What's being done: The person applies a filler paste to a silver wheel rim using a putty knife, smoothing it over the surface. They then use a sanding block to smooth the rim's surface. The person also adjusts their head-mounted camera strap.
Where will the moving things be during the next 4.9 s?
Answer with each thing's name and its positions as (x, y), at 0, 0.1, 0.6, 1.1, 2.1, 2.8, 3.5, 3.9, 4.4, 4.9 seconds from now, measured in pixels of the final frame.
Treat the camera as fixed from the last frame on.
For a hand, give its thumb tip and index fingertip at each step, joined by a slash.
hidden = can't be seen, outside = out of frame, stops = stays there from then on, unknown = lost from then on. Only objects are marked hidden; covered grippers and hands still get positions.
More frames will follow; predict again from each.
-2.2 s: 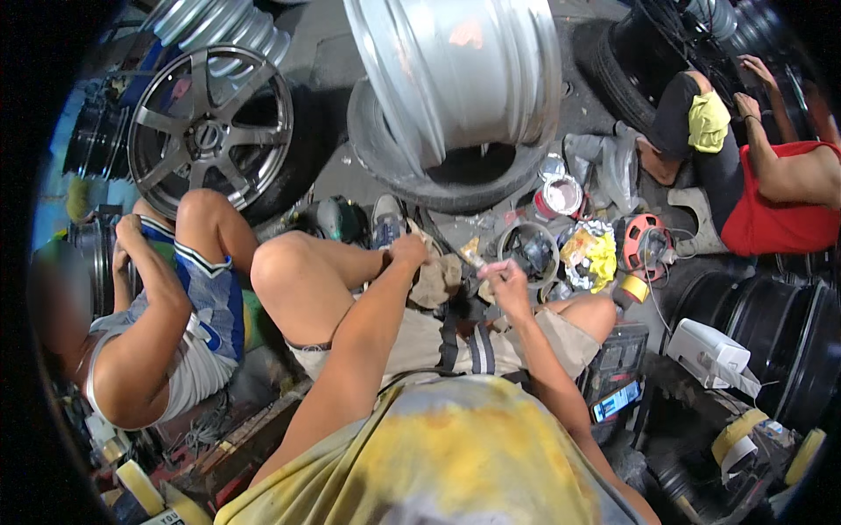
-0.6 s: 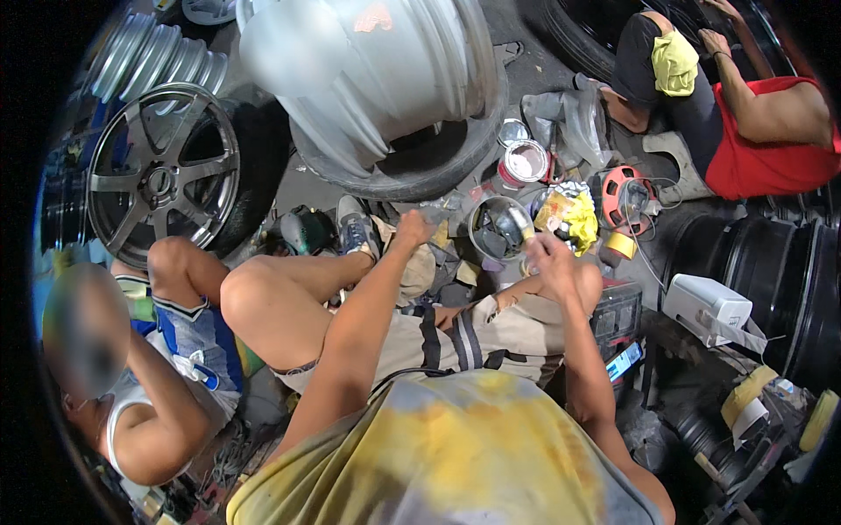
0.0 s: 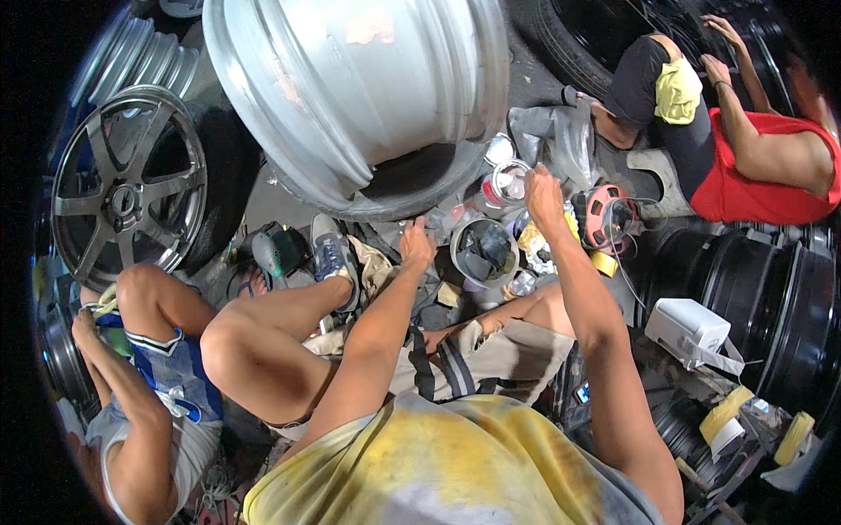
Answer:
small putty knife: (524, 185) (519, 190) (541, 188) (554, 189) (540, 217) (549, 224) (549, 222) (526, 249) (549, 240) (566, 232)
flat grey mixing plate: (439, 223) (439, 223) (435, 228) (429, 233) (580, 280) (612, 294) (625, 364) (612, 365) (641, 338) (599, 249)
left hand: (431, 236)/(424, 224) (432, 236)/(429, 225) (430, 237)/(428, 228) (425, 242)/(419, 238) (503, 197)/(502, 202) (541, 151)/(525, 180) (542, 175)/(517, 180) (537, 162)/(516, 184) (531, 150)/(535, 179) (507, 126)/(501, 156)
right hand: (528, 179)/(529, 179) (526, 183)/(527, 182) (563, 196)/(556, 201) (574, 201)/(567, 198) (558, 223)/(550, 216) (551, 250)/(563, 231) (561, 233)/(553, 223) (541, 258)/(527, 254) (541, 256)/(553, 242) (570, 231)/(573, 229)

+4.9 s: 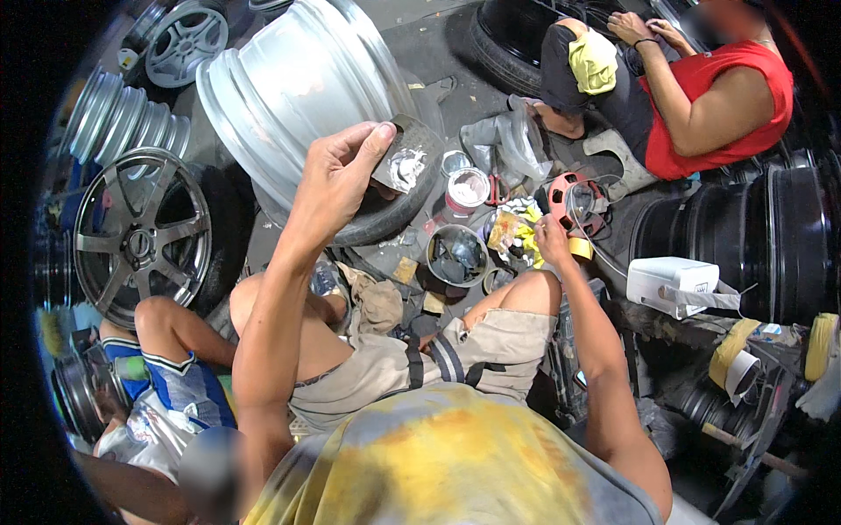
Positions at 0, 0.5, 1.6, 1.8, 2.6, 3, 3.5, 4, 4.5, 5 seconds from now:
small putty knife: (534, 226) (519, 225) (529, 227) (531, 216) (438, 199) (420, 202) (439, 190) (447, 160) (448, 173) (455, 175)
flat grey mixing plate: (406, 155) (375, 170) (388, 168) (393, 174) (407, 150) (399, 143) (399, 141) (400, 149) (402, 139) (410, 146)
left hand: (391, 124)/(402, 148) (357, 148)/(360, 161) (379, 145)/(381, 162) (378, 144)/(376, 173) (387, 127)/(391, 134) (372, 119)/(378, 124) (370, 119)/(379, 130) (377, 120)/(385, 135) (377, 115)/(381, 124) (385, 118)/(391, 132)
right hand: (537, 224)/(540, 222) (526, 229)/(526, 226) (528, 234)/(531, 231) (533, 217)/(533, 220) (447, 206)/(450, 194) (435, 205)/(438, 193) (436, 190)/(441, 181) (474, 170)/(472, 171) (460, 187)/(463, 184) (473, 181)/(474, 184)

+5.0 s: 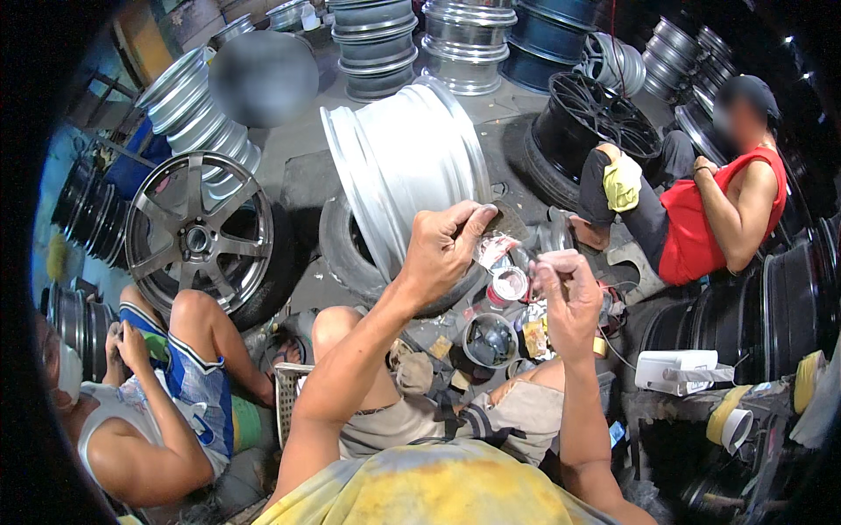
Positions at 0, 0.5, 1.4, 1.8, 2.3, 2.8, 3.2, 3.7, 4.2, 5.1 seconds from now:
small putty knife: (526, 261) (510, 265) (518, 283) (529, 272) (516, 276) (513, 272) (517, 274) (528, 267) (523, 263) (519, 270)
left hand: (489, 211)/(487, 222) (499, 219)/(498, 234) (488, 209)/(495, 235) (496, 216)/(492, 224) (492, 214)/(492, 220) (502, 221)/(501, 229) (496, 214)/(495, 225) (490, 215)/(488, 224) (502, 224)/(501, 237) (493, 209)/(501, 242)
right hand: (538, 267)/(538, 269) (518, 268)/(514, 271) (525, 297)/(530, 287) (542, 283)/(547, 276) (530, 284)/(533, 279) (528, 280)/(531, 277) (525, 282)/(523, 283) (533, 280)/(540, 275) (533, 270)/(530, 265) (521, 284)/(527, 274)

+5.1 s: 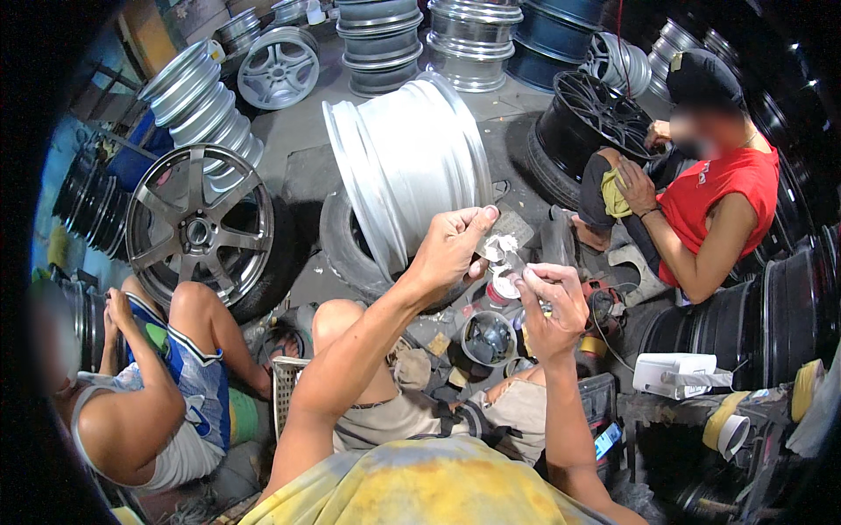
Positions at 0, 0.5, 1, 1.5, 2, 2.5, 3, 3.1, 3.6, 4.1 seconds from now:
small putty knife: (520, 269) (529, 270) (535, 258) (524, 264) (532, 268) (523, 275) (550, 255) (537, 252) (446, 204) (441, 199)
flat grey mixing plate: (506, 236) (508, 238) (512, 240) (514, 244) (512, 240) (508, 239) (518, 302) (508, 300) (448, 241) (444, 237)
left hand: (496, 208)/(503, 241) (499, 214)/(496, 226) (502, 218)/(501, 232) (507, 220)/(503, 238) (503, 213)/(503, 240) (500, 210)/(505, 242) (537, 294)/(519, 301) (528, 285)/(513, 290) (446, 211)/(455, 236) (441, 208)/(451, 231)
right hand: (522, 284)/(528, 273) (538, 283)/(544, 275) (542, 272)/(538, 269) (530, 273)/(527, 269) (532, 279)/(539, 272) (530, 295)/(535, 287) (551, 271)/(552, 271) (543, 268)/(541, 266) (511, 258)/(496, 239) (478, 270)/(452, 254)

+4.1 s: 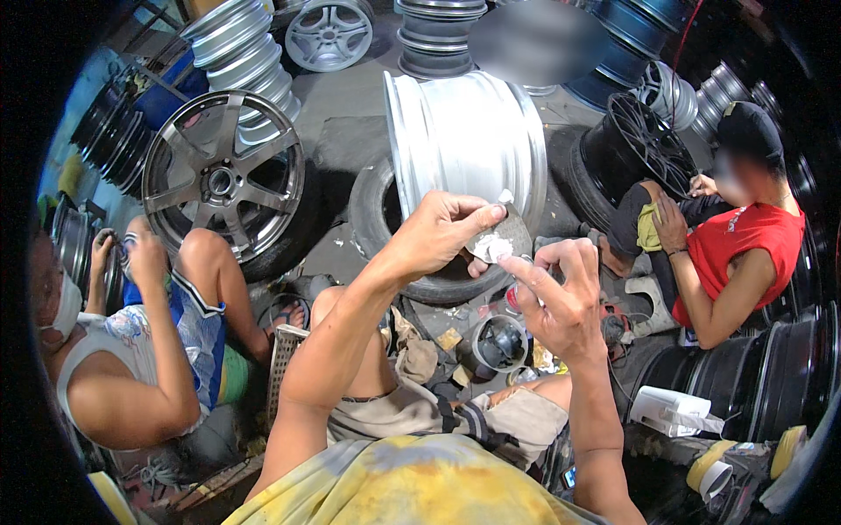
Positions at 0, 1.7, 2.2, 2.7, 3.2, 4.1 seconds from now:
small putty knife: (505, 199) hidden hidden hidden (358, 116) (359, 117)
flat grey mixing plate: (501, 239) (392, 148) (395, 146) (396, 145) (381, 144) (388, 147)
left hand: (505, 209)/(507, 234) (369, 127)/(394, 140) (373, 126)/(397, 139) (374, 126)/(397, 139) (360, 125)/(381, 137) (369, 127)/(388, 140)
right hand: (528, 279)/(509, 259) (483, 182)/(467, 172) (488, 188)/(472, 177) (485, 192)/(471, 183) (462, 191)/(440, 170) (464, 188)/(445, 166)

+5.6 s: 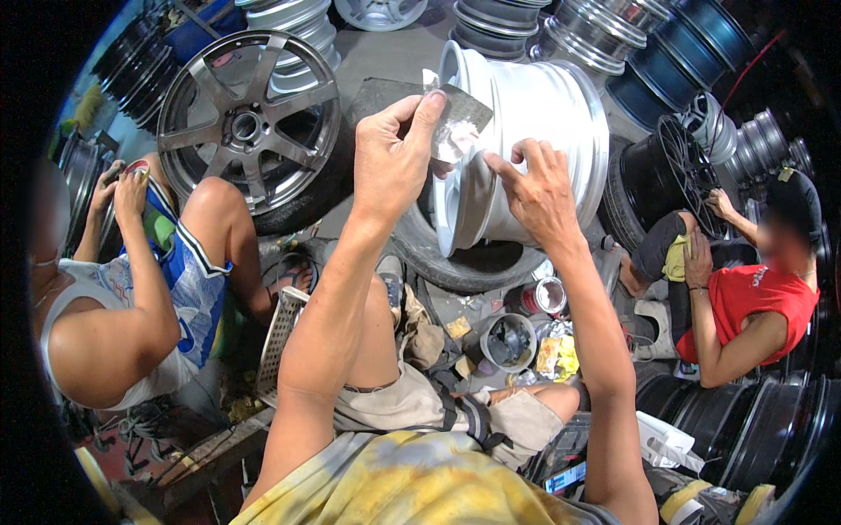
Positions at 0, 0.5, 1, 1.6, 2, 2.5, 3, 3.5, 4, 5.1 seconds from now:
small putty knife: (430, 81) (435, 82) (441, 84) (443, 83) (444, 83) (427, 80) (453, 103) (466, 44) (475, 38) hidden
flat grey mixing plate: (459, 125) (461, 126) (465, 130) (466, 127) (466, 127) (446, 123) (465, 140) (490, 66) (500, 74) (514, 97)
left hand: (442, 96)/(455, 115) (445, 97)/(457, 120) (450, 99)/(464, 120) (454, 98)/(466, 119) (452, 99)/(463, 119) (431, 96)/(442, 105) (454, 118)/(462, 124) (472, 51)/(477, 67) (483, 50)/(488, 69) (510, 78)/(513, 94)
right hand: (511, 179)/(491, 159) (516, 191)/(498, 162) (516, 176)/(499, 145) (516, 184)/(500, 158) (515, 199)/(493, 171) (526, 223)/(523, 197) (557, 242)/(552, 236) (591, 195)/(575, 204) (600, 175)/(591, 192) (596, 169)/(584, 149)

